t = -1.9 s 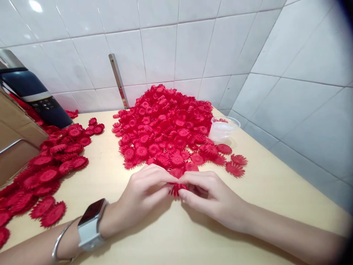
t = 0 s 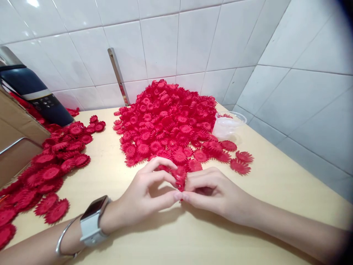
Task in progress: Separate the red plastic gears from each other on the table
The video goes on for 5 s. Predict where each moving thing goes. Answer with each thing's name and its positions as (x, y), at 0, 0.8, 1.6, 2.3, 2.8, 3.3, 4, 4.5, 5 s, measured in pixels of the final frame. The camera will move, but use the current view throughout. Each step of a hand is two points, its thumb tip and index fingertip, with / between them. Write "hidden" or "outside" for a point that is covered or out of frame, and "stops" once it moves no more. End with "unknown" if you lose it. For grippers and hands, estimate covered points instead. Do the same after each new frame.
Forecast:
left hand: (179, 196)/(180, 195) (174, 184)/(177, 190) (169, 183)/(171, 190) (165, 169)/(166, 173) (167, 172)/(171, 168) (165, 171)/(170, 173) (167, 174)/(171, 171) (175, 184)/(179, 173) (175, 183)/(174, 190)
right hand: (181, 195)/(194, 211) (181, 190)/(194, 205) (188, 191)/(202, 204) (196, 160)/(214, 178) (187, 175)/(188, 178) (189, 183)/(180, 187) (182, 180)/(187, 198) (181, 184)/(192, 202) (182, 183)/(188, 196)

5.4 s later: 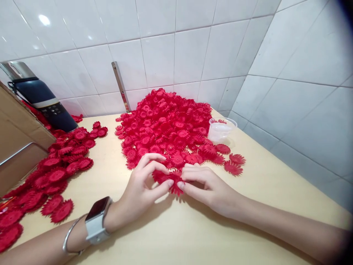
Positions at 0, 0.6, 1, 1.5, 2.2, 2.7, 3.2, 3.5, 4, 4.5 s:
left hand: (170, 181)/(172, 180) (175, 187)/(178, 182) (172, 183)/(172, 188) (173, 184)/(173, 182) (175, 189)/(179, 193) (163, 174)/(166, 180) (160, 166)/(161, 167) (170, 179)/(173, 183) (174, 184)/(179, 177) (173, 183)/(175, 184)
right hand: (178, 183)/(184, 198) (177, 183)/(186, 199) (176, 187)/(184, 201) (174, 185)/(182, 202) (175, 189)/(183, 207) (183, 184)/(193, 204) (189, 177)/(204, 191) (178, 181)/(187, 197) (179, 182)/(188, 201) (178, 182)/(184, 200)

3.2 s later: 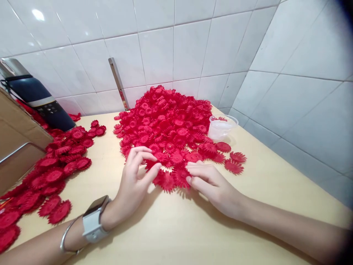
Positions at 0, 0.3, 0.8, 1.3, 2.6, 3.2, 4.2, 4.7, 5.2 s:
red plastic gear stack: (180, 179) (174, 181) (179, 181) (178, 183) (184, 186) (166, 184) (157, 182) hidden hidden
left hand: (159, 166)/(160, 167) (169, 179)/(172, 183) (173, 184)/(178, 177) (172, 183)/(174, 184) (172, 185)/(177, 190) (136, 137)/(137, 137) (131, 133)/(134, 138) (79, 145)/(80, 146) (80, 157)/(80, 160)
right hand: (188, 176)/(203, 191) (177, 180)/(186, 197) (178, 182)/(187, 201) (177, 182)/(183, 200) (197, 184)/(218, 197) (178, 133)/(187, 148) (147, 182)/(143, 173) (169, 131)/(165, 129) (162, 134)/(160, 138)

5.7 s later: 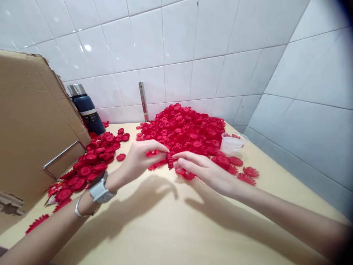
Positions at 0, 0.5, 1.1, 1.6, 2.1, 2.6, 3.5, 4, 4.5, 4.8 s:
thick red plastic gear stack: (170, 160) (195, 174) (206, 212) (171, 153) (152, 150) (159, 166) (187, 173) (167, 132) (183, 159) (188, 169)
handful of red plastic gears: hidden hidden (198, 167) (196, 168) (180, 143) (173, 102) hidden hidden hidden hidden
left hand: (166, 155)/(169, 155) (204, 185)/(202, 174) (218, 226)/(218, 218) (175, 155)/(170, 148) (157, 152)/(153, 148) (164, 169)/(158, 163) (191, 177)/(184, 164) (170, 133)/(164, 129) (186, 162)/(179, 152) (191, 173)/(183, 160)
right hand: (179, 160)/(173, 165) (197, 187)/(192, 166) (202, 209)/(214, 218) (193, 177)/(189, 157) (175, 151)/(175, 140) (170, 111)/(174, 94) (185, 186)/(186, 175) unknown

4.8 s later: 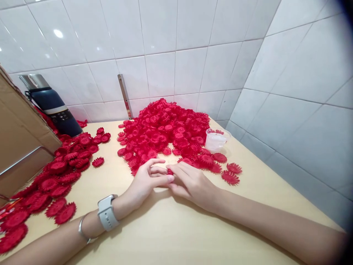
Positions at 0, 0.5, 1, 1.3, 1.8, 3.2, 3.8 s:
thick red plastic gear stack: (170, 173) (173, 174) (172, 174) (172, 180) (174, 182) (187, 183) (175, 182)
left hand: (174, 178)/(166, 162) (176, 183)/(171, 163) (175, 179)/(177, 187) (174, 182)/(176, 190) (180, 191)/(173, 200) (173, 172)/(180, 184) (174, 182)/(177, 183)
right hand: (169, 180)/(167, 178) (173, 180)/(166, 169) (169, 184)/(168, 165) (166, 189)/(168, 172) (171, 186)/(179, 190) (177, 176)/(186, 189) (168, 190)/(173, 180)

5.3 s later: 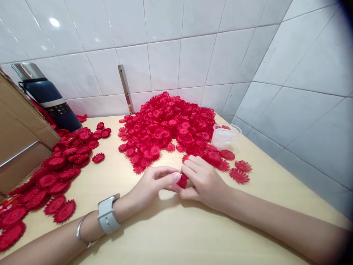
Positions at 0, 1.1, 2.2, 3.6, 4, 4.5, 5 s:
thick red plastic gear stack: (183, 180) (184, 179) (194, 174) (188, 176) (190, 179) (189, 182) (195, 184)
left hand: (183, 178)/(188, 179) (183, 182)/(185, 167) (170, 161)/(169, 154) (162, 156)/(164, 155) (164, 158)/(166, 155) stops
right hand: (178, 178)/(188, 186) (181, 178)/(187, 189) (184, 171)/(192, 178) (182, 174)/(194, 184) (183, 176)/(192, 187) (183, 181)/(177, 174) (186, 179)/(200, 191)

